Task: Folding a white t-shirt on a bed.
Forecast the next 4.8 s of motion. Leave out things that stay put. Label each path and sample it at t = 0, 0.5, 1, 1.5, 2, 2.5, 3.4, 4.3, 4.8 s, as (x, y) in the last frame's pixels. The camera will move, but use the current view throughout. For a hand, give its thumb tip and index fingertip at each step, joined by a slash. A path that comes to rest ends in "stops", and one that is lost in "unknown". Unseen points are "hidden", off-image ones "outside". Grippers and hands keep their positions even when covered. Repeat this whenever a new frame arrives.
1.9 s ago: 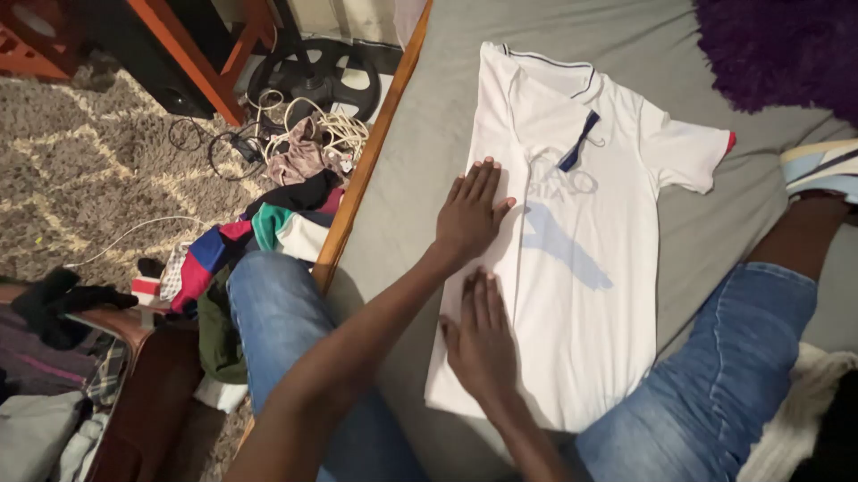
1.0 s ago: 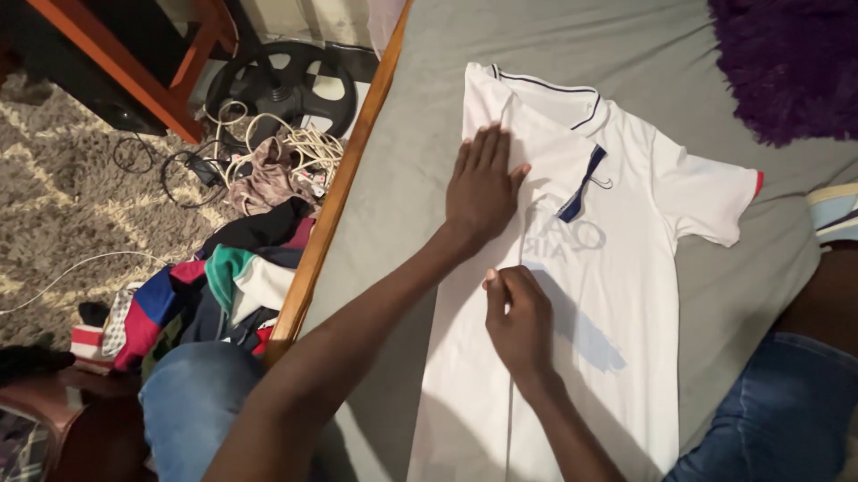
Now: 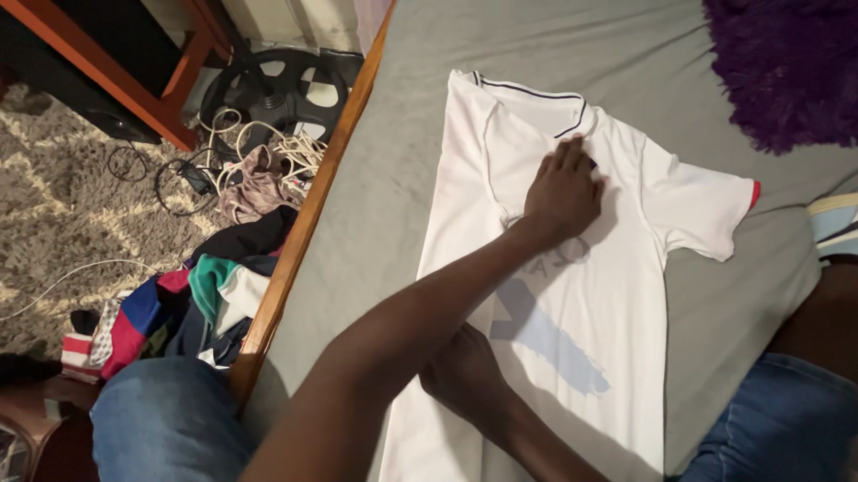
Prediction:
white t-shirt: (539, 300) (539, 295) (537, 292) (536, 288) (547, 289) (550, 292) (559, 286) (568, 317) (569, 314)
left hand: (602, 181)/(588, 160) (513, 136)/(473, 103) (516, 126)/(492, 88) (516, 130)/(478, 95) (488, 115)/(467, 81) (479, 104)/(470, 66) (490, 166)/(496, 154) (498, 248)/(467, 201) (500, 324)/(486, 274)
right hand: (420, 346)/(417, 337) (405, 343)/(419, 329) (396, 345)/(413, 328) (422, 313)/(427, 306) (435, 251)/(448, 218) (419, 204)/(456, 168) (527, 232)/(539, 211) (537, 380)/(536, 367) (520, 424)/(492, 410)

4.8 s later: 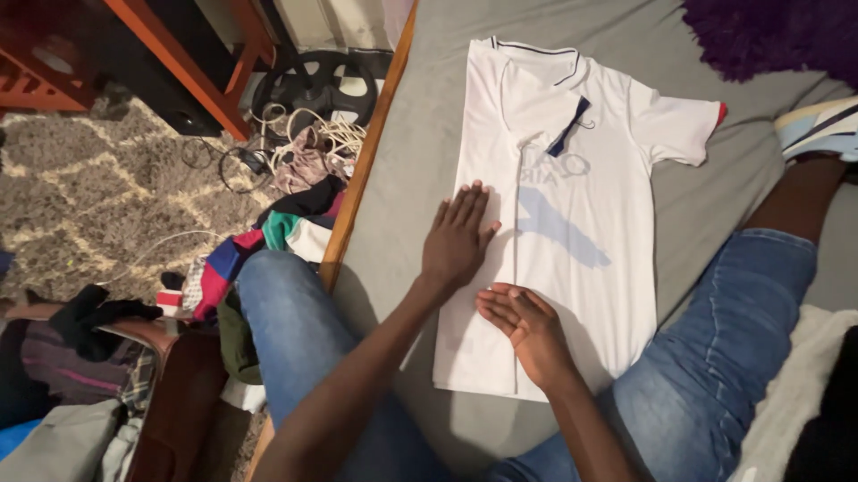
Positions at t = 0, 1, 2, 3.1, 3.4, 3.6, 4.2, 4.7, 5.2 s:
white t-shirt: (552, 214) (560, 225) (563, 233) (550, 229) stops
left hand: (498, 227)/(486, 190) (562, 278)/(559, 275) (663, 361)/(625, 339) (600, 359)/(595, 342) (599, 369)/(587, 353) (585, 368)/(578, 365) (549, 360)/(542, 387) (545, 362)/(531, 401) (601, 219)/(579, 239)
right hand: (516, 291)/(496, 289) (665, 259)/(652, 259) (614, 311)/(626, 316) (592, 299)/(591, 296) (594, 287)/(603, 287) (594, 283)/(602, 281) (573, 285)/(582, 275) (559, 293)/(566, 293) (548, 281)/(566, 310)

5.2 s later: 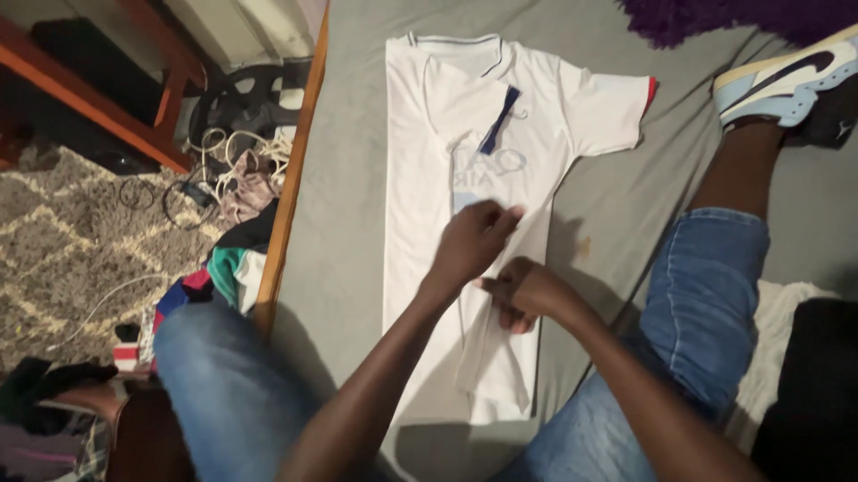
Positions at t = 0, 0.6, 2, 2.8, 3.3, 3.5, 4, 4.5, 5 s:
white t-shirt: (469, 221) (446, 225) (451, 229) (448, 227) (445, 228) (446, 226) (451, 216) (455, 220) (458, 223)
left hand: (520, 211)/(505, 232) (641, 118)/(613, 105) (483, 46)/(482, 65) (414, 79)/(424, 76) (399, 79)/(400, 80) (403, 87)/(394, 93) (456, 276)/(454, 275) (491, 322)/(472, 294) (483, 337)/(470, 329)
right hand: (482, 278)/(504, 305) (474, 292)/(483, 307) (491, 244)/(498, 231) (471, 252)/(474, 241) (464, 261)/(465, 247) (459, 261)/(462, 246) (476, 251)/(477, 241) (521, 262)/(535, 264) (522, 273)/(540, 273)

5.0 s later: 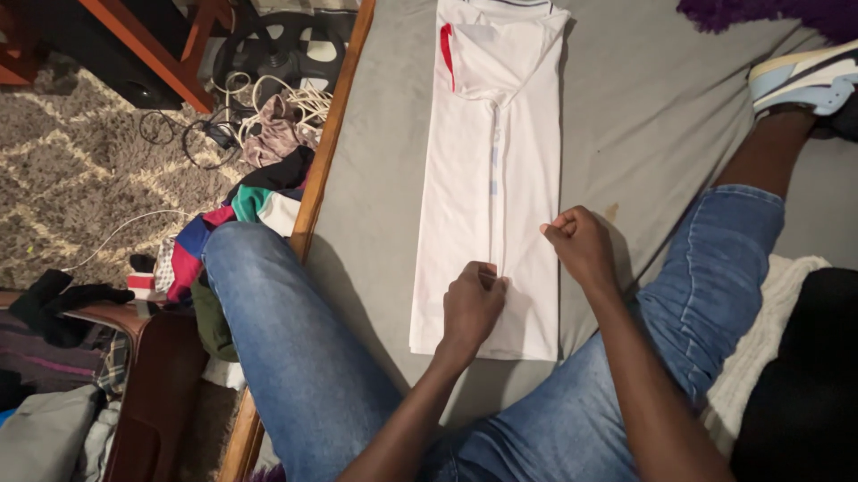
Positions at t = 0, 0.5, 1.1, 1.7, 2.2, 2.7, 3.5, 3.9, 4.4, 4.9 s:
white t-shirt: (491, 171) (493, 171) (485, 173) (484, 177) (479, 174) (475, 173) (473, 173) (475, 177) (471, 178) (478, 177)
left hand: (504, 279)/(491, 273) (517, 302)/(492, 294) (507, 305)/(485, 304) (496, 307)/(483, 313) (496, 315)/(482, 324) (491, 322)/(480, 327) (484, 326)/(477, 331) (485, 330)/(473, 340) (486, 332)/(469, 345) (492, 289)/(475, 295)
right hand: (542, 229)/(559, 230) (518, 248)/(525, 249) (516, 233)/(523, 238) (495, 129)/(512, 131) (492, 119)/(497, 123) (488, 121)/(493, 121) (489, 199)/(492, 190) (494, 219)/(488, 222) (491, 263)/(478, 273) (513, 239)/(502, 247)

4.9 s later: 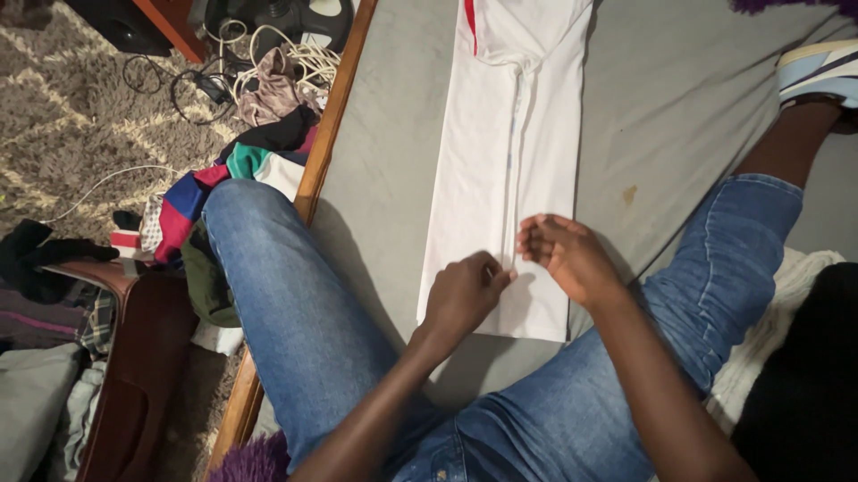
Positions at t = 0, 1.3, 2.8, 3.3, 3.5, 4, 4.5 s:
left hand: (515, 274)/(494, 279) (488, 62)/(470, 59) (495, 38)/(482, 54) (484, 46)/(485, 41) (481, 40)/(483, 35) (487, 57)/(490, 35) (482, 52)/(486, 23)
right hand: (537, 223)/(524, 231) (539, 88)/(530, 99) (502, 48)/(494, 51) (498, 47)/(492, 56) (491, 51)/(490, 54) (491, 44)/(489, 53) (497, 49)/(504, 47)

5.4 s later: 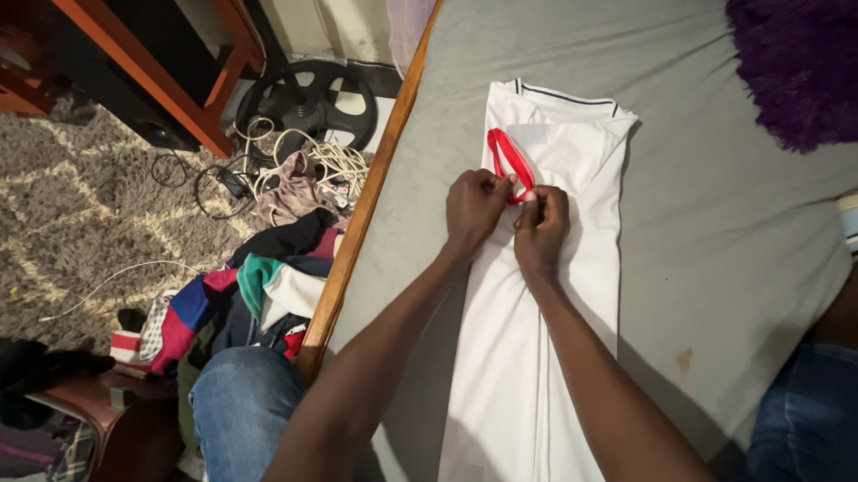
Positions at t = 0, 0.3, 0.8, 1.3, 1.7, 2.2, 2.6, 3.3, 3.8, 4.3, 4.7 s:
left hand: (513, 177)/(497, 190) (505, 186)/(494, 195) (490, 181)/(486, 178) (516, 204)/(511, 190) (519, 217)/(504, 197) (504, 199)/(495, 202) (510, 206)/(499, 205) (501, 168)/(499, 192) (488, 163)/(484, 165) (481, 139)/(474, 142) (483, 136)/(480, 133)

